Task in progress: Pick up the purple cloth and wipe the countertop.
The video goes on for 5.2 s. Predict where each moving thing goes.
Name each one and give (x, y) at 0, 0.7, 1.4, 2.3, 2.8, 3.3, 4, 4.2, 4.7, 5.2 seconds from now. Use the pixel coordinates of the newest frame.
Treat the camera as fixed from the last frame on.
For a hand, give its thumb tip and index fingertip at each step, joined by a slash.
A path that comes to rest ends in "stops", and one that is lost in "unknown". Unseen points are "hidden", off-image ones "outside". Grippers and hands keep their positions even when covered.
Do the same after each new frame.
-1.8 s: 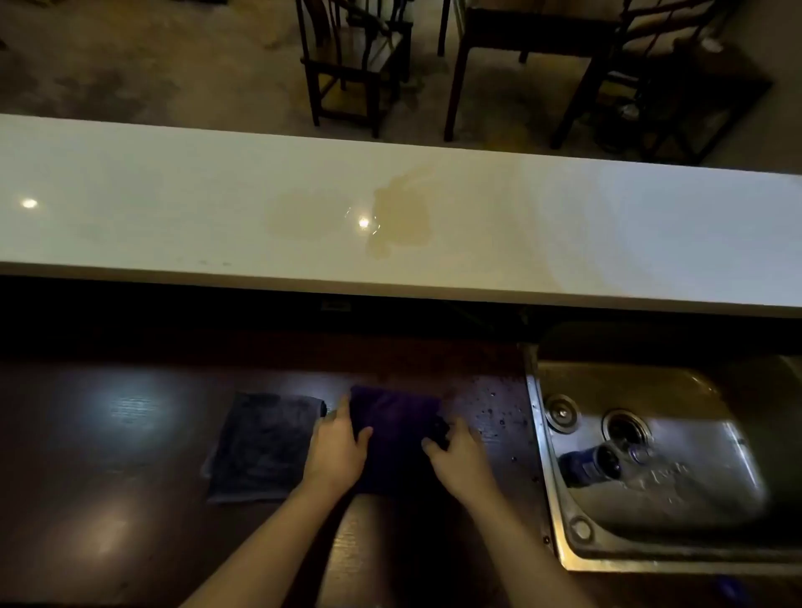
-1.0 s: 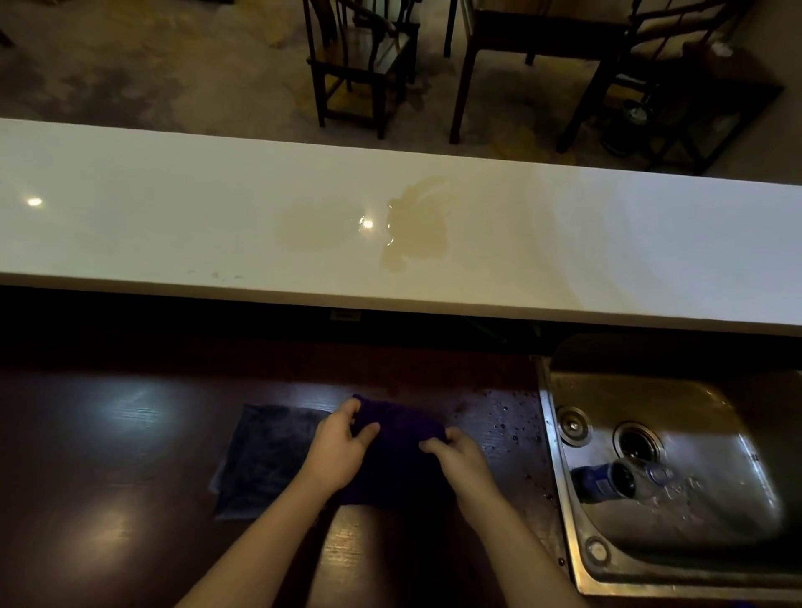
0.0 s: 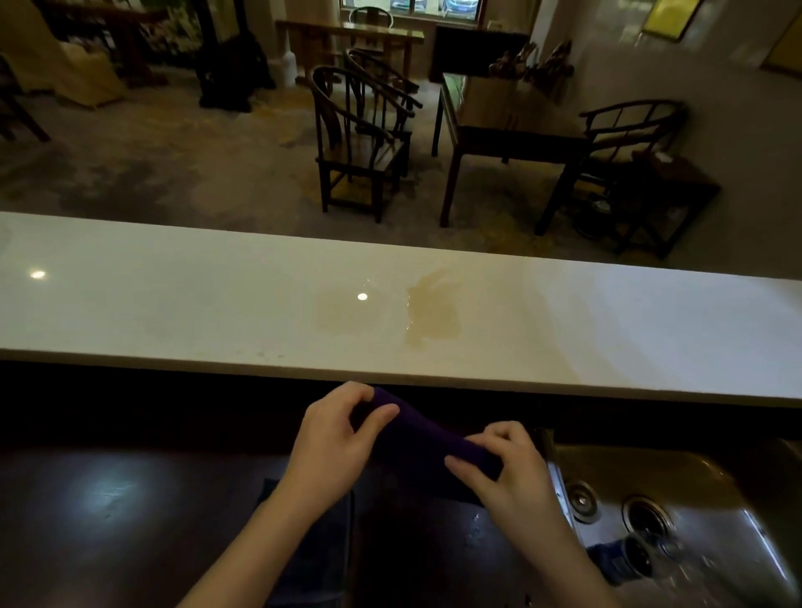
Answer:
purple cloth: (424, 449) (468, 340) (477, 326) (302, 316) (428, 304) (505, 292) (319, 280) (305, 300) (392, 331) (498, 302)
left hand: (393, 405)/(391, 404) (350, 300)/(338, 286) (271, 339)/(264, 315) (263, 340)/(258, 308) (268, 341)/(259, 315) (269, 341)/(262, 316) (269, 338)/(256, 315) (270, 339)/(253, 314) (267, 346)/(250, 318) (268, 347)/(251, 319)
right hand: (447, 461)/(452, 449) (512, 274)/(494, 270) (447, 323)/(461, 316) (263, 332)/(273, 308) (399, 309)/(406, 291) (476, 280)/(489, 274) (283, 285)/(292, 270) (268, 312)/(275, 291) (361, 350)/(363, 322) (470, 299)/(479, 286)

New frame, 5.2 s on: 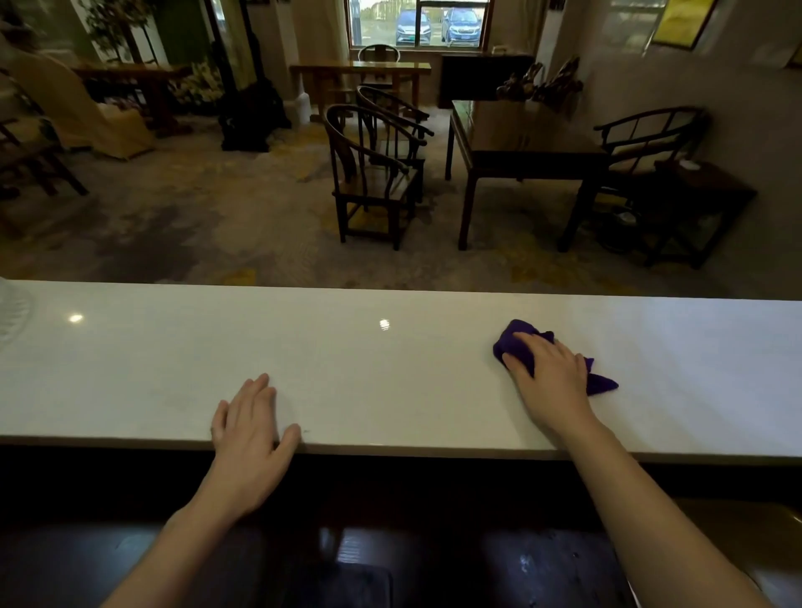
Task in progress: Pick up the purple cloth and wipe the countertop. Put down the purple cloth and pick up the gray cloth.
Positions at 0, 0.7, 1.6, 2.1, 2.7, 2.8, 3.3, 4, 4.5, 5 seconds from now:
purple cloth: (541, 355) (351, 342) (488, 379) (471, 371) (526, 585) (523, 602) outside outside (504, 604) (504, 604)
gray cloth: (341, 585) (341, 585) (341, 585) (341, 585) (341, 585) (341, 585) (341, 585) (341, 585) outside outside
left hand: (292, 427)/(274, 389) (292, 423)/(275, 385) (294, 426)/(275, 394) (393, 394)/(372, 356) (499, 538)/(497, 507) (500, 560)/(495, 536) outside/(468, 579) outside/(436, 560) outside/(285, 597) outside
right hand: (510, 353)/(517, 336) (311, 350)/(323, 330) (453, 379)/(463, 354) (478, 350)/(468, 338) (549, 495)/(520, 487) (543, 524)/(519, 516) (511, 584)/(511, 578) (507, 576)/(519, 544) outside/(379, 560) (348, 606)/(369, 605)

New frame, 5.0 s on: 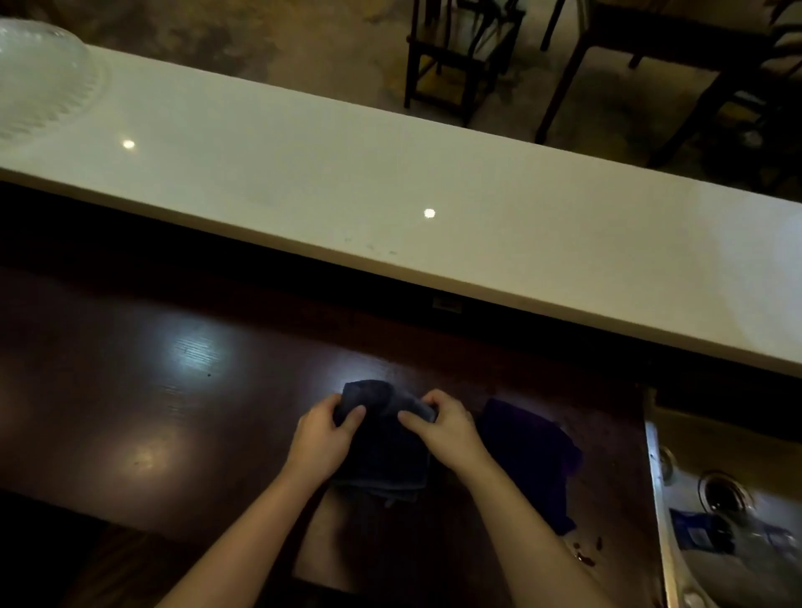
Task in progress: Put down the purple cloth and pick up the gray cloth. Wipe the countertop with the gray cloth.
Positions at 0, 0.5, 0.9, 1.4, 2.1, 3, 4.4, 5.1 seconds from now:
gray cloth: (382, 439) (418, 365) (511, 234) (780, 187) (660, 233) (467, 196) (592, 170) (463, 181)
left hand: (362, 407)/(359, 411) (386, 328)/(379, 319) (438, 207)/(432, 188) (397, 239)/(377, 229) (399, 241)/(382, 227) (375, 239)/(369, 224) stops
right hand: (400, 414)/(417, 419) (432, 345)/(418, 329) (504, 238)/(484, 218) (744, 203)/(732, 196) (571, 278)/(592, 230) (418, 265)/(411, 206) (534, 181)/(542, 159) (406, 248)/(396, 201)

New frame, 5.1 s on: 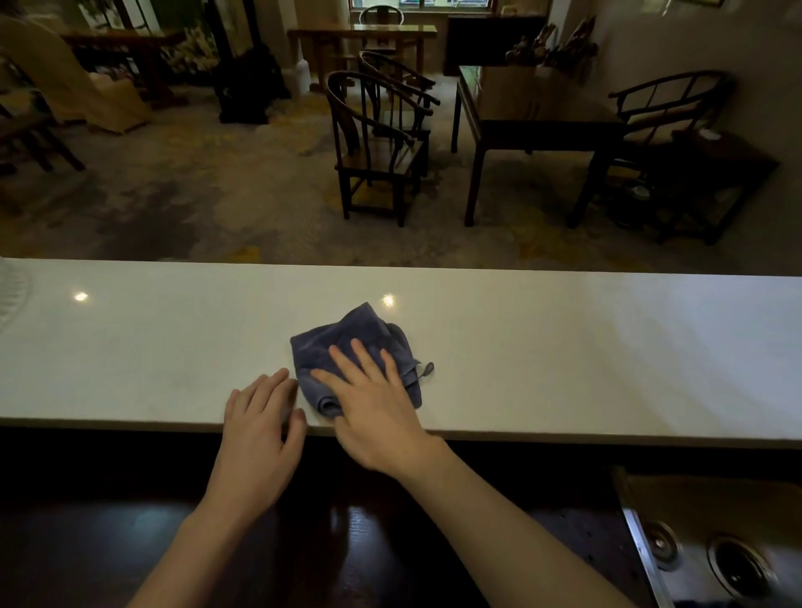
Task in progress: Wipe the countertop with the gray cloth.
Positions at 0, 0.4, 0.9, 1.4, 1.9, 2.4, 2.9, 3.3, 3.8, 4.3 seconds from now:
gray cloth: (356, 359) (423, 371) (562, 333) (426, 315) (362, 375) (491, 368) (546, 369) (462, 421) (422, 521) outside
left hand: (299, 411)/(294, 388) (298, 412)/(294, 389) (295, 416)/(294, 390) (294, 413)/(294, 389) (296, 414)/(293, 384) (296, 415)/(291, 385) (302, 417)/(294, 384) (370, 423)/(346, 370) (365, 473)/(377, 438) (359, 576)/(362, 558)
right hand: (331, 406)/(315, 361) (418, 419)/(390, 369) (533, 342)/(531, 314) (388, 328)/(386, 304) (362, 424)/(334, 381) (500, 414)/(467, 368) (518, 390)/(510, 358) (483, 372)/(456, 375) (474, 428)/(433, 434) (435, 577)/(431, 547)

